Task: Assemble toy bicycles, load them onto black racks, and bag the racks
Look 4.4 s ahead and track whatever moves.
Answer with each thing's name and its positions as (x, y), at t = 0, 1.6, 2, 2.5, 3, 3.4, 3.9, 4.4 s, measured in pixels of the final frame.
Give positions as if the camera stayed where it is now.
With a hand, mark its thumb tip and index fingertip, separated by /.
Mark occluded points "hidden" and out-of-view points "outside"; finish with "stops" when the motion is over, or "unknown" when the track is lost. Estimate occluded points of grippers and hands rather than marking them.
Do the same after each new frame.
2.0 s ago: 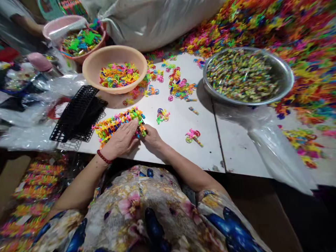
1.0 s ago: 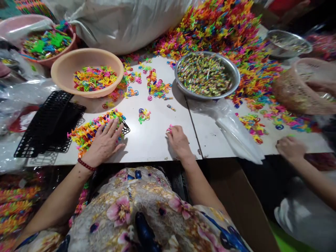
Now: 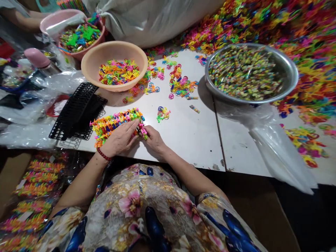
black rack filled with colorful toy bicycles: (118, 125) (109, 122) (111, 124) stops
yellow toy bicycle with dark blue wheel: (164, 112) (164, 112) (164, 112) (165, 112) (168, 112) (170, 119) (165, 130) (165, 135)
green toy bicycle with red wheel: (160, 118) (160, 118) (160, 118) (166, 127) (172, 137) (173, 136) (172, 138) hidden
small striped stick: (194, 109) (193, 107) (190, 115) (184, 127) (185, 131) (185, 131) (181, 136) (171, 135)
left hand: (136, 136)/(141, 120) (133, 131)/(138, 119) (150, 140)/(153, 135) (162, 121)/(161, 116) (166, 121)/(167, 117) (168, 118)/(166, 115) (166, 123)/(160, 127) (164, 130)/(162, 128)
right hand: (141, 134)/(139, 132) (192, 109)/(190, 109) (192, 102)/(191, 99) (179, 128)/(178, 130) (180, 131)/(177, 131) (180, 132)/(177, 129) (175, 135)/(172, 134) (167, 135)/(165, 134)

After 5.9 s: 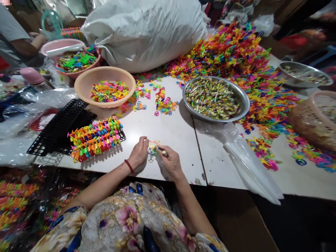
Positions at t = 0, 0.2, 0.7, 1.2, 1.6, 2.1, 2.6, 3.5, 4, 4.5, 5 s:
yellow toy bicycle with dark blue wheel: (153, 146) (166, 135) stops
green toy bicycle with blue wheels: hidden hidden hidden (152, 137) (150, 142) (154, 145) (157, 143) (156, 146) (163, 146) (162, 146) (145, 147)
orange toy bicycle with blue wheel: hidden hidden hidden (151, 142) (148, 147) (147, 149) (144, 144) (149, 150) (149, 149) (142, 138) (141, 137)
small striped stick: (159, 148) (161, 147) (167, 142) (173, 138) stops
small striped stick: (164, 152) (175, 138) (170, 139) (164, 140) (163, 146) (165, 148) (168, 149) (169, 152) (169, 153) (168, 152) (150, 160)
left hand: (147, 140)/(148, 140) (146, 141)/(146, 142) (145, 141)/(147, 144) (141, 136)/(143, 139) (135, 137)/(139, 140) (150, 157)/(150, 150) (145, 146)/(144, 147) (149, 152)/(149, 154) (149, 151)/(149, 152) (145, 143)/(144, 144) (144, 145)/(141, 144)
right hand: (159, 150)/(156, 146) (170, 134)/(169, 131) (164, 114)/(165, 110) (155, 138)/(157, 141) (154, 144)/(156, 147) (156, 145)/(157, 147) (159, 145)/(160, 146) (154, 150)/(155, 153) (158, 148)/(159, 149) (159, 148)/(159, 150) (144, 158)/(144, 157)

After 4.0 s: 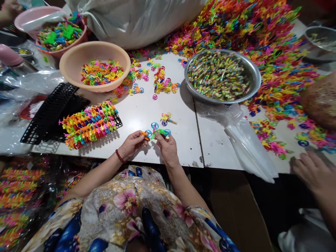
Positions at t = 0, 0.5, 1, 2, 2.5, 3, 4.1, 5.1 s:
green toy bicycle with blue wheels: (161, 131) (160, 131) (142, 133) (141, 138) (140, 138) (137, 138) (120, 122) hidden
orange toy bicycle with blue wheel: (146, 134) (139, 123) stops
small striped stick: (167, 138) (166, 137) (148, 146) (145, 139) (146, 139) (140, 142) hidden hidden
left hand: (146, 137)/(146, 137) (142, 129)/(141, 129) (140, 130)/(137, 129) (141, 130)/(139, 133) (139, 129)/(137, 133) (136, 129)/(135, 134) unknown
right hand: (156, 133)/(157, 134) (156, 133)/(157, 135) (141, 143)/(141, 143) (143, 141)/(143, 139) (143, 140)/(143, 140) (137, 143)/(136, 142) (118, 123)/(116, 123) (142, 131)/(139, 125)

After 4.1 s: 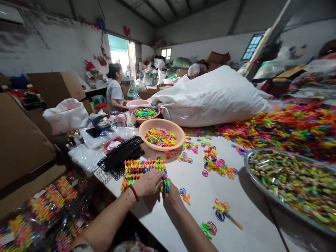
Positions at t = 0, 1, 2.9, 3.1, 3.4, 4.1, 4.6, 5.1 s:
black rack filled with colorful toy bicycles: hidden (143, 172) (144, 175) (149, 180) (164, 186) stops
right hand: (163, 185)/(161, 184) (187, 211)/(185, 200) (173, 195)/(175, 191) outside outside outside outside outside

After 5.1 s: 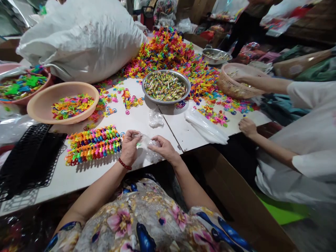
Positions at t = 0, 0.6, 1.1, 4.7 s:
long clear plastic bag: (145, 148) (151, 144) (149, 141) (120, 133)
left hand: (142, 136)/(137, 134) (140, 143)/(139, 139) (112, 123)/(112, 130) (102, 121)/(128, 114)
right hand: (149, 146)/(150, 141) (170, 125)/(168, 128) (196, 121)/(191, 125) (143, 147)/(137, 141)

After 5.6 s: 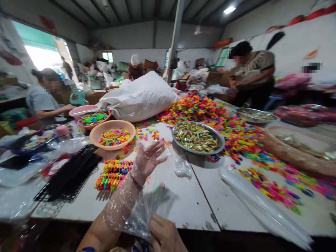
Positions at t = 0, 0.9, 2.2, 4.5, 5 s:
black rack filled with colorful toy bicycles: (117, 175) (117, 175) (115, 185) (129, 199) (131, 201)
long clear plastic bag: (138, 200) (172, 187) hidden (128, 151) (128, 151)
left hand: (142, 140)/(158, 144) (177, 203)/(176, 190) (127, 184)/(132, 176) (112, 168)/(116, 175) (122, 174)/(119, 173)
right hand: (151, 233)/(148, 242) (192, 199)/(188, 193) unknown

